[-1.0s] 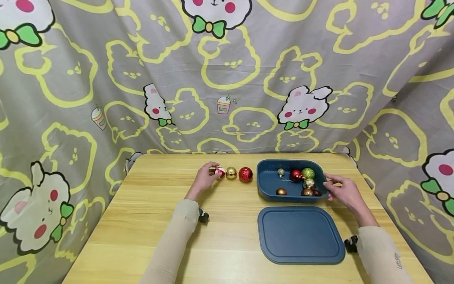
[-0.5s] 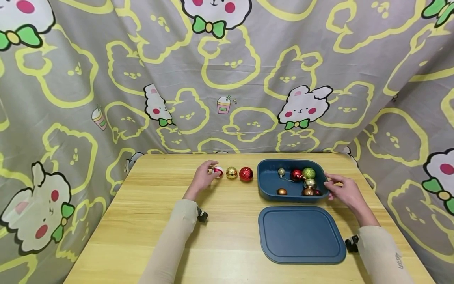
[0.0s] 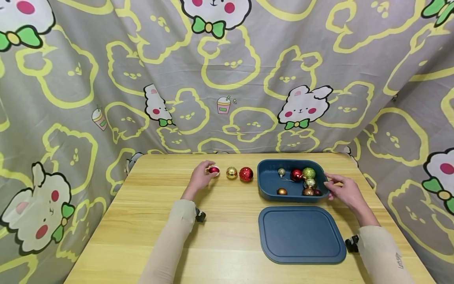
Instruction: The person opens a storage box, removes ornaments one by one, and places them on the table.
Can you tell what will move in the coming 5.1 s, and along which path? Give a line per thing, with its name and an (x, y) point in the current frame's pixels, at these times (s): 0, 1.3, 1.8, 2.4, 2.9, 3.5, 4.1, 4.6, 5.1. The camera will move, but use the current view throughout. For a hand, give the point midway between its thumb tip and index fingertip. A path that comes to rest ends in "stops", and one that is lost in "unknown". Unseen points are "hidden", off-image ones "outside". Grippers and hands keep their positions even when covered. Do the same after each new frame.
red and white striped ornament: (214, 171) (212, 162) stops
small orange ornament: (282, 192) (282, 192) (282, 192) (284, 192) (284, 191) (287, 188) (286, 182) (268, 173) (252, 168)
left hand: (216, 169) (254, 167) (286, 187) (289, 192) (289, 194) (292, 189) (290, 183) (272, 175) (253, 168)

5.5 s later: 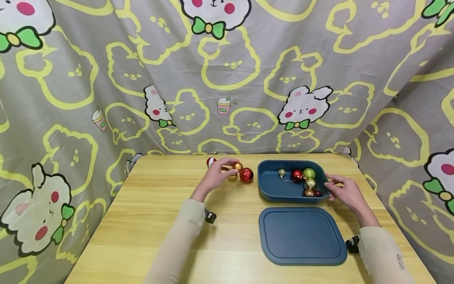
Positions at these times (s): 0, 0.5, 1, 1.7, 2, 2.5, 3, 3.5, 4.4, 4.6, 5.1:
small orange ornament: (238, 166) (219, 167) (218, 171) (221, 174) stops
left hand: (239, 167) (220, 168) (218, 172) (223, 174) (223, 175) (224, 175) (233, 167) (260, 172) (312, 189) (315, 191) (316, 192)

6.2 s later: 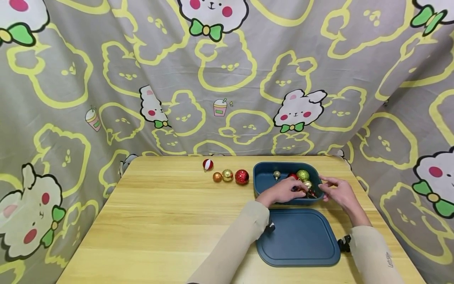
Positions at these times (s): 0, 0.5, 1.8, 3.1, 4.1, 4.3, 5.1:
shiny copper ornament: (302, 190) (302, 189) (289, 177) (233, 168) (204, 171) (203, 173) (204, 176)
left hand: (309, 194) (308, 190) (293, 175) (235, 165) (206, 169) (205, 171) (206, 174)

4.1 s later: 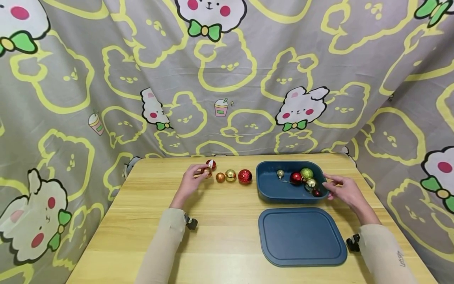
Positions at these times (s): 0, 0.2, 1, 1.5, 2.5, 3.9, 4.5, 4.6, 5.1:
left hand: (208, 170) (207, 171) (208, 175) (209, 174) (210, 173) (275, 173) (301, 178) stops

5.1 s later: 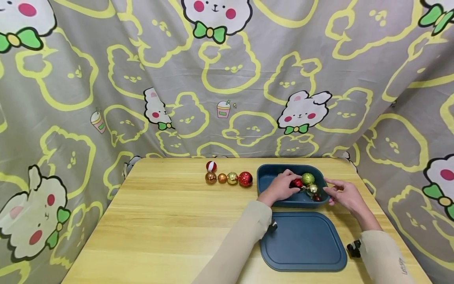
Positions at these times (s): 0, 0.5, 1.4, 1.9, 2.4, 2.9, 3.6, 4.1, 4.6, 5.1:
shiny red ornament: (297, 183) (297, 187) (300, 184) (300, 180) (283, 172) (267, 172) (252, 178) (248, 186) (246, 189) (246, 190)
left hand: (303, 184) (303, 190) (307, 185) (306, 181) (288, 172) (272, 172) (256, 179) (252, 186) (249, 190) (250, 192)

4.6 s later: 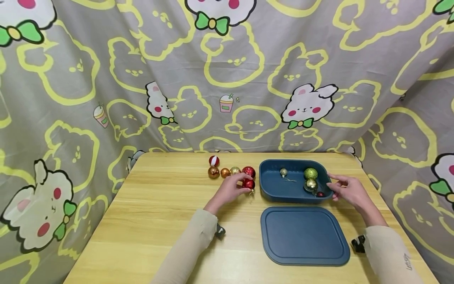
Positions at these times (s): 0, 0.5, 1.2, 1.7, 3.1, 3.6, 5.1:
left hand: (252, 185) (253, 187) (252, 188) (253, 188) (303, 184) (317, 187) (314, 187)

